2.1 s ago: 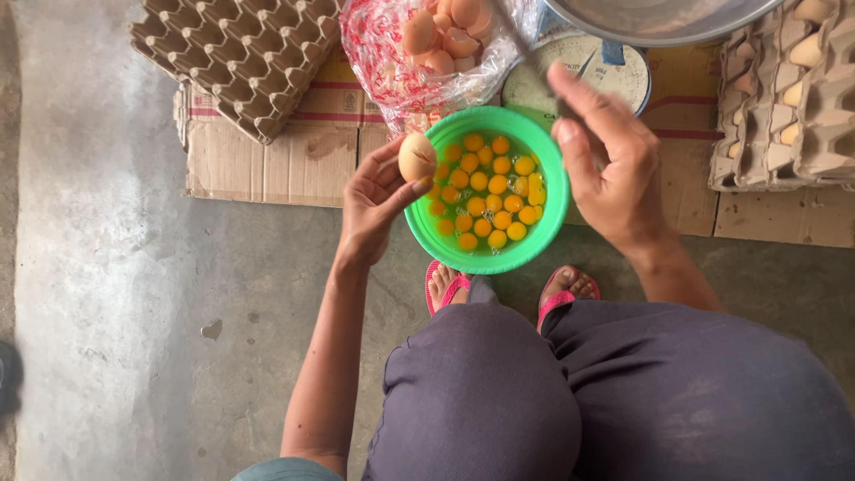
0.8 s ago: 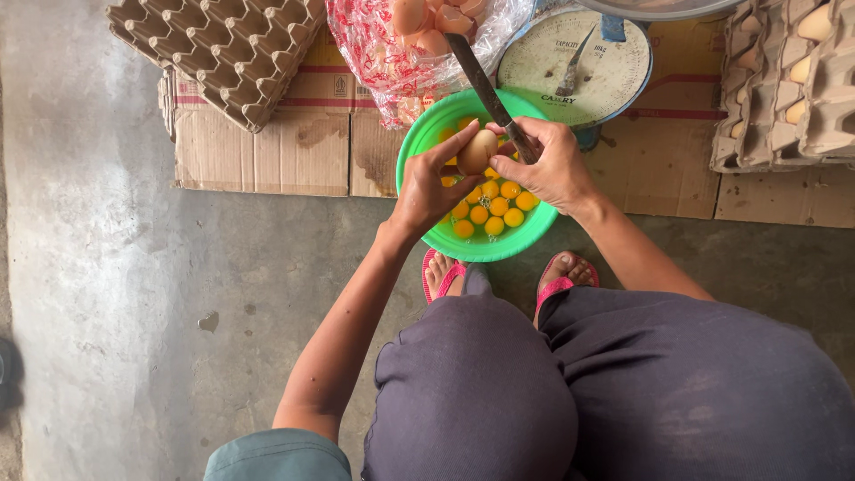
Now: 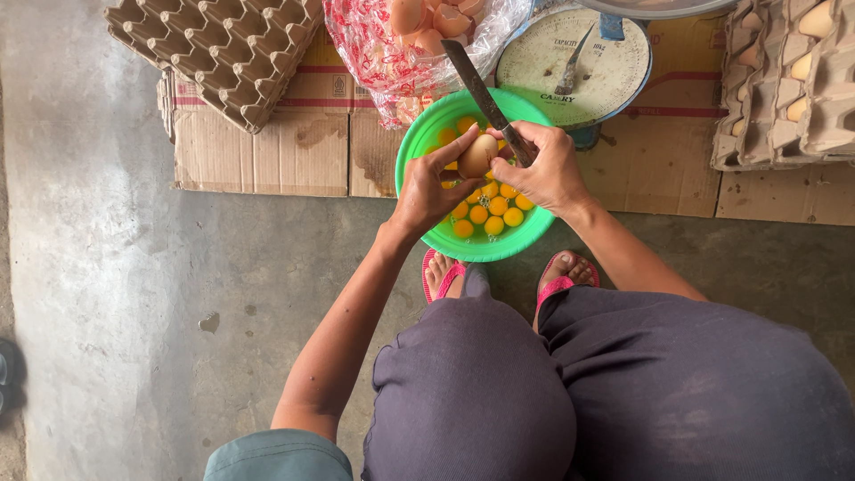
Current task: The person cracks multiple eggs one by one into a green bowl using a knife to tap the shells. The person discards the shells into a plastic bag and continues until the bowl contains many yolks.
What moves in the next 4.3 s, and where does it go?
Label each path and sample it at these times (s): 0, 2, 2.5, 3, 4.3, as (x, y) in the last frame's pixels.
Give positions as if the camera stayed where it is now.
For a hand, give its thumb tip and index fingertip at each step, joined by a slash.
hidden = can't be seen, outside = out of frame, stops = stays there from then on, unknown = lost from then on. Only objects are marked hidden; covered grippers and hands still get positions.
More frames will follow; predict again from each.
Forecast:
knife with dark blade: (486, 102) (577, 63) (540, 127) (530, 103) (501, 92)
light brown egg: (477, 155) outside hidden hidden hidden
left hand: (483, 186)/(476, 124) (436, 30)/outside unknown
right hand: (495, 162)/(493, 135) (538, 131)/(549, 109) (530, 169)/(536, 146) (541, 146)/(539, 122) (500, 160)/(503, 133)

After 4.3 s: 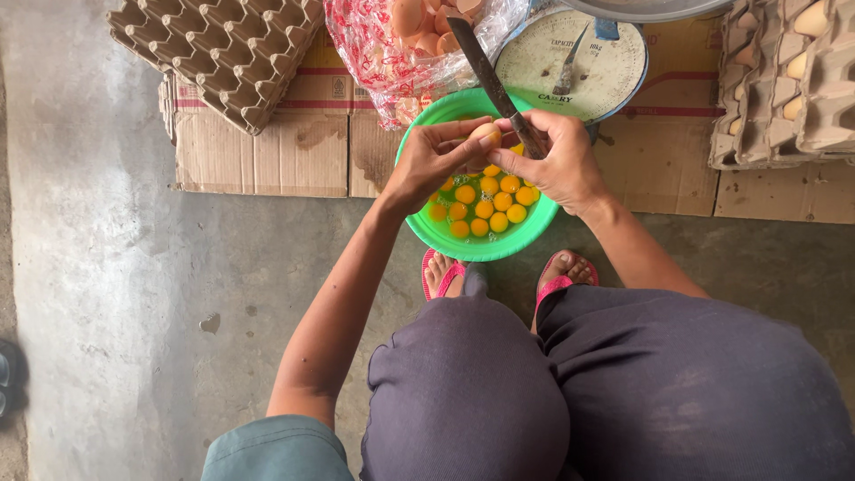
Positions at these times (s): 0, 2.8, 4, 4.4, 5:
knife with dark blade: (496, 88) (493, 6) (625, 193) stops
light brown egg: (486, 136) (426, 36) hidden hidden hidden
left hand: (483, 139)/(493, 122) (398, 175)/(379, 160) (511, 141)/(487, 64) (668, 64)/outside outside
right hand: (495, 156)/(498, 129) (459, 36)/(489, 18) outside outside outside

